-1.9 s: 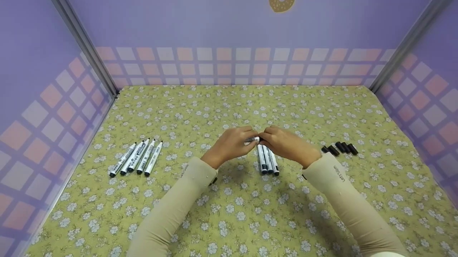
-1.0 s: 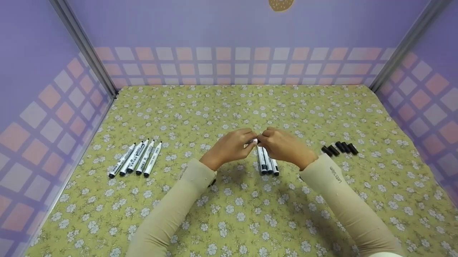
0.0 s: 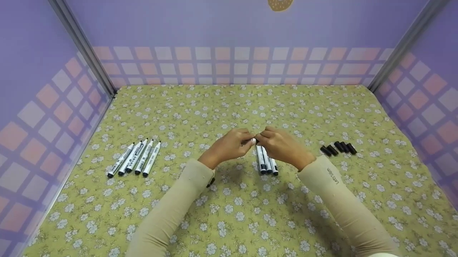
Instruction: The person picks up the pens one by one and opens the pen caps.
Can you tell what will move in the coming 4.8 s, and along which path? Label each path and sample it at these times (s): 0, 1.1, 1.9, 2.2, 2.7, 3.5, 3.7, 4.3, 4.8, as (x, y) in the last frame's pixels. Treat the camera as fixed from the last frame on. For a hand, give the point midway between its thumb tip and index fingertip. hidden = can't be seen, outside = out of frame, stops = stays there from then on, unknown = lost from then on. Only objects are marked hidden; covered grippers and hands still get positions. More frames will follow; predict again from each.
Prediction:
white marker pen: (248, 142) (244, 140) (226, 137) (215, 136) (193, 132) (157, 132) (150, 133) (132, 137) (125, 142)
left hand: (254, 139) (247, 138) (229, 135) (217, 134) (197, 131) (160, 131) (151, 131) (132, 134) (123, 141)

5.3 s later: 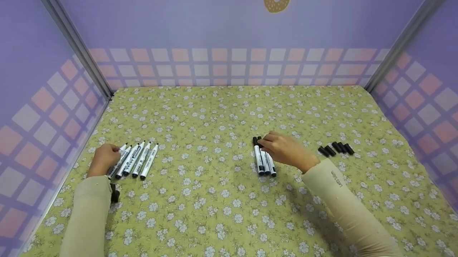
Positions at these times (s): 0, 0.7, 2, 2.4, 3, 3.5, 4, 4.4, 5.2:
white marker pen: (121, 151) (122, 152) (113, 163) stops
black pen cap: (260, 145) (262, 145) (304, 134) (316, 132) (338, 134) (351, 140) (353, 147) stops
left hand: (117, 148) (118, 148) (166, 139) (187, 143) (217, 150) (234, 150) (243, 150) (248, 149) (253, 149)
right hand: (257, 143) (259, 142) (299, 133) (313, 131) (333, 133) (346, 139) (349, 145) stops

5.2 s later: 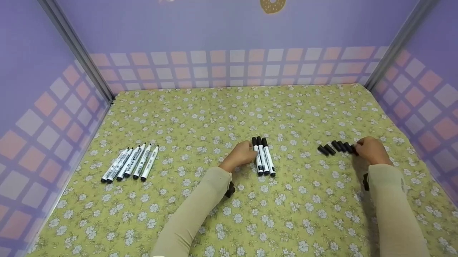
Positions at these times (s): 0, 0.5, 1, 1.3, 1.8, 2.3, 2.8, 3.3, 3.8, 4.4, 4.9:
white marker pen: (258, 157) (258, 157) (257, 157) (257, 157) (255, 157) (253, 157) (245, 151) (243, 144) (244, 141) (249, 144) (252, 144)
left hand: (252, 149) (254, 151) (254, 151) (253, 151) (253, 150) (250, 150) (245, 147) (244, 142) (245, 139) (252, 141) (254, 141)
right hand: (352, 144) (350, 139) (347, 137) (347, 136) (345, 134) (343, 133) (339, 130) (321, 128) (294, 131) (264, 139) (257, 144)

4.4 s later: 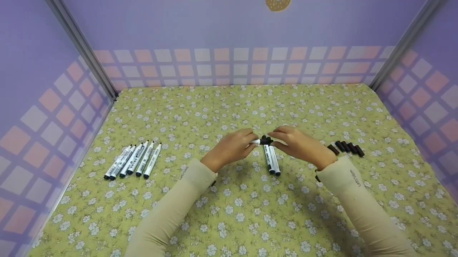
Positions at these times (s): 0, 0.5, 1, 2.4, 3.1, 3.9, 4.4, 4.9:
white marker pen: (253, 143) (255, 143) (253, 144) (253, 144) (247, 143) (223, 139) (206, 142) (189, 148)
left hand: (255, 141) (257, 141) (255, 141) (254, 141) (246, 141) (223, 137) (209, 140) (193, 143)
right hand: (267, 139) (260, 143) (256, 143) (259, 143) (260, 143) (261, 145) stops

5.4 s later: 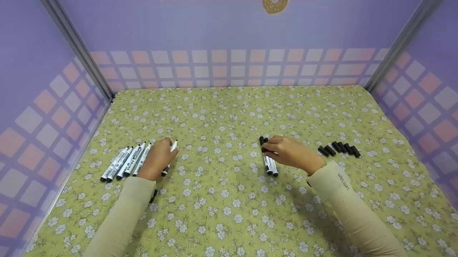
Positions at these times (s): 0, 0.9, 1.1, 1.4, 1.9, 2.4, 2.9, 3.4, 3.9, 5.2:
white marker pen: (171, 153) (154, 162) stops
black pen cap: (265, 150) (265, 151) (266, 151) (265, 151) (266, 152) (270, 149) (284, 142) (305, 135) (325, 133) (359, 145)
left hand: (175, 145) (158, 151) (155, 152) (153, 153) (153, 153) (158, 149) (177, 147) (201, 150) (228, 153) (257, 153)
right hand: (260, 149) (261, 151) (261, 151) (260, 151) (261, 151) (265, 149) (278, 141) (300, 133) (321, 131) (354, 144)

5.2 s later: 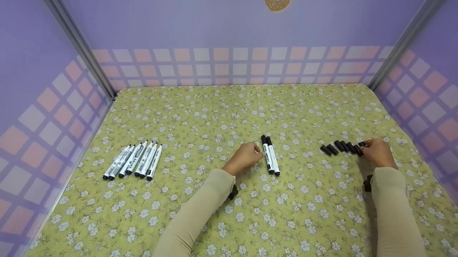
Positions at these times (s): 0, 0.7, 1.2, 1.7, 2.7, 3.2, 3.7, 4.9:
white marker pen with black cap: (268, 154) (268, 154) (268, 155) (265, 156) (262, 154) (259, 147) (260, 136) (253, 138)
left hand: (259, 151) (265, 150) (264, 151) (265, 152) (263, 152) (259, 145) (259, 134) (252, 134)
right hand: (357, 142) (359, 146) (359, 145) (360, 149) (336, 129) (309, 130) (288, 132) (258, 137)

